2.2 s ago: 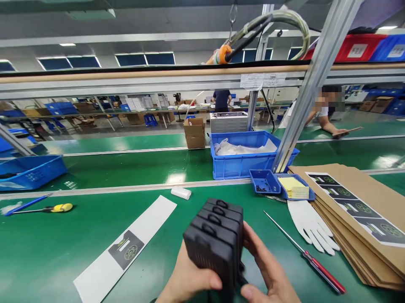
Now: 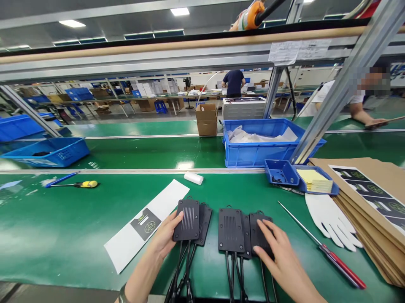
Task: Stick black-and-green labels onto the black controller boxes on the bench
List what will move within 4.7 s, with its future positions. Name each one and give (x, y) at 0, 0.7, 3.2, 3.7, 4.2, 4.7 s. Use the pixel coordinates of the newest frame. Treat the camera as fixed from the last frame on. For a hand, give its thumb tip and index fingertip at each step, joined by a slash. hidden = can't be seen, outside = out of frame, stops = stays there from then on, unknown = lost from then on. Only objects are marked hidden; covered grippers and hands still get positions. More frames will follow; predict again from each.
black controller box: (187, 220) (175, 220) (170, 246) stops
black controller box: (202, 224) (196, 246) stops
black controller box: (231, 230) (214, 226) (222, 248) stops
black controller box: (246, 236) (239, 231) (247, 248) stops
black controller box: (262, 234) (272, 247) stops
white strip of small labels: (194, 178) (194, 178) (194, 178) (195, 180) (230, 205) (245, 223)
left hand: (187, 212)/(190, 209) (188, 235)/(181, 205) (137, 200)/(132, 204) (195, 179)/(194, 174) (228, 197)/(225, 200) (244, 218)/(242, 228)
right hand: (257, 242)/(257, 222) (214, 246)/(218, 216) unknown

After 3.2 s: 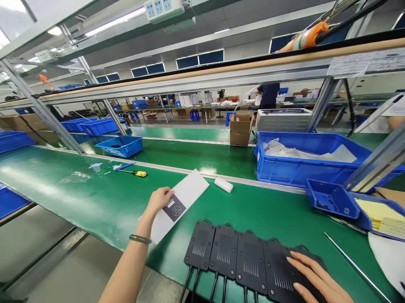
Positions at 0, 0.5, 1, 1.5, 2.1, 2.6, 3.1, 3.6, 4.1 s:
white strip of small labels: (223, 184) (226, 185) (265, 219) (283, 242) (281, 239) (277, 225) (276, 214) (279, 222) (278, 243)
left hand: (175, 194)/(171, 196) (226, 185)/(225, 180) (266, 209)/(260, 212) (286, 235)/(280, 246) (279, 237)/(273, 230) (257, 212)/(257, 208) (242, 212)/(233, 212) (294, 231)/(292, 225) (300, 252)/(279, 234)

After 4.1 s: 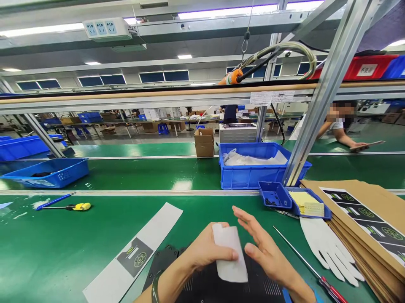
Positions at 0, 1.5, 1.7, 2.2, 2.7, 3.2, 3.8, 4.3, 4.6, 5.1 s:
white strip of small labels: (230, 252) (221, 246) (204, 223) (208, 216) (229, 252) (236, 296) outside outside outside outside
piece of white backing paper: hidden hidden (238, 243) (254, 146) (279, 158) stops
small barcode label: hidden hidden hidden hidden hidden hidden hidden hidden (232, 298) (247, 274)
left hand: (242, 257)/(230, 243) (230, 225)/(228, 234) (211, 208)/(210, 215) (204, 217)/(198, 215) (226, 253)/(220, 248) (226, 286)/(222, 276) outside outside outside outside
right hand: (241, 247)/(233, 218) (229, 236)/(226, 241) (226, 246)/(218, 247) (250, 136)/(253, 133) (231, 258)/(232, 252) (235, 300)/(236, 288) outside outside outside (252, 290)/(250, 279)

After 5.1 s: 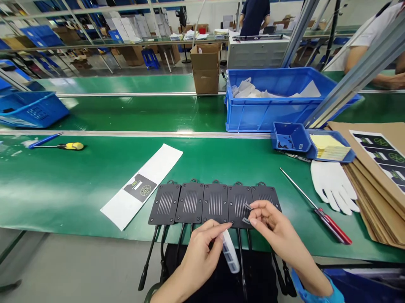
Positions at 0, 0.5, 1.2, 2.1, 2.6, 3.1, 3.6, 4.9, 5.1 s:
white strip of small labels: (230, 251) (231, 267) (233, 269) (234, 265) (245, 286) (247, 287) (251, 276) (206, 251) (204, 252)
small barcode label: (247, 206) (245, 209) (244, 210) (282, 217) (272, 224) (272, 225) (271, 224) (268, 227) (268, 227)
left hand: (224, 234)/(234, 225) (220, 241)/(236, 224) (219, 243)/(242, 227) (224, 236)/(241, 226) (239, 247)/(262, 222) (243, 244)/(270, 226) (243, 238)/(261, 220) (201, 242)/(203, 241) (200, 245)/(201, 242)
right hand: (251, 218)/(250, 209) (249, 216)/(248, 211) (250, 217)/(248, 211) (290, 217)/(284, 217) (275, 218)/(276, 227) (275, 219)/(275, 226) (273, 218)/(276, 218) (226, 244)/(222, 242) (222, 243)/(218, 243)

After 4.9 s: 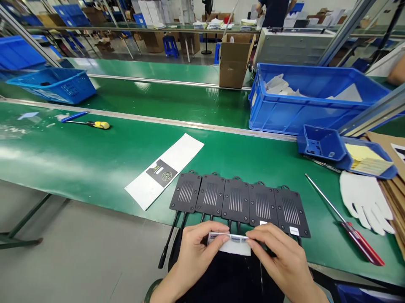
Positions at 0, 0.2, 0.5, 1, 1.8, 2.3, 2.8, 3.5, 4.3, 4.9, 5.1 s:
white strip of small labels: (232, 243) (229, 244) (227, 247) (223, 244) (225, 247) (227, 250) (223, 248) (218, 244) (228, 250) (231, 252) (232, 253)
small barcode label: hidden hidden hidden hidden hidden hidden hidden (222, 235) (235, 218) stops
left hand: (225, 234)/(228, 233) (224, 237)/(226, 234) (224, 239)/(216, 224) (218, 233)/(211, 223) (218, 235)/(215, 223) (223, 243)/(221, 231) (221, 234)/(215, 223) (217, 227)/(216, 214) (208, 237)/(228, 217) (214, 236)/(235, 220) (214, 236)/(234, 221)
right hand: (252, 240)/(249, 238) (249, 239)/(245, 238) (247, 237)/(242, 231) (243, 244)/(239, 242) (249, 244)/(245, 251) (238, 241)/(235, 226) (243, 249)/(231, 244) (238, 248)/(225, 233) (239, 210)/(245, 197) stops

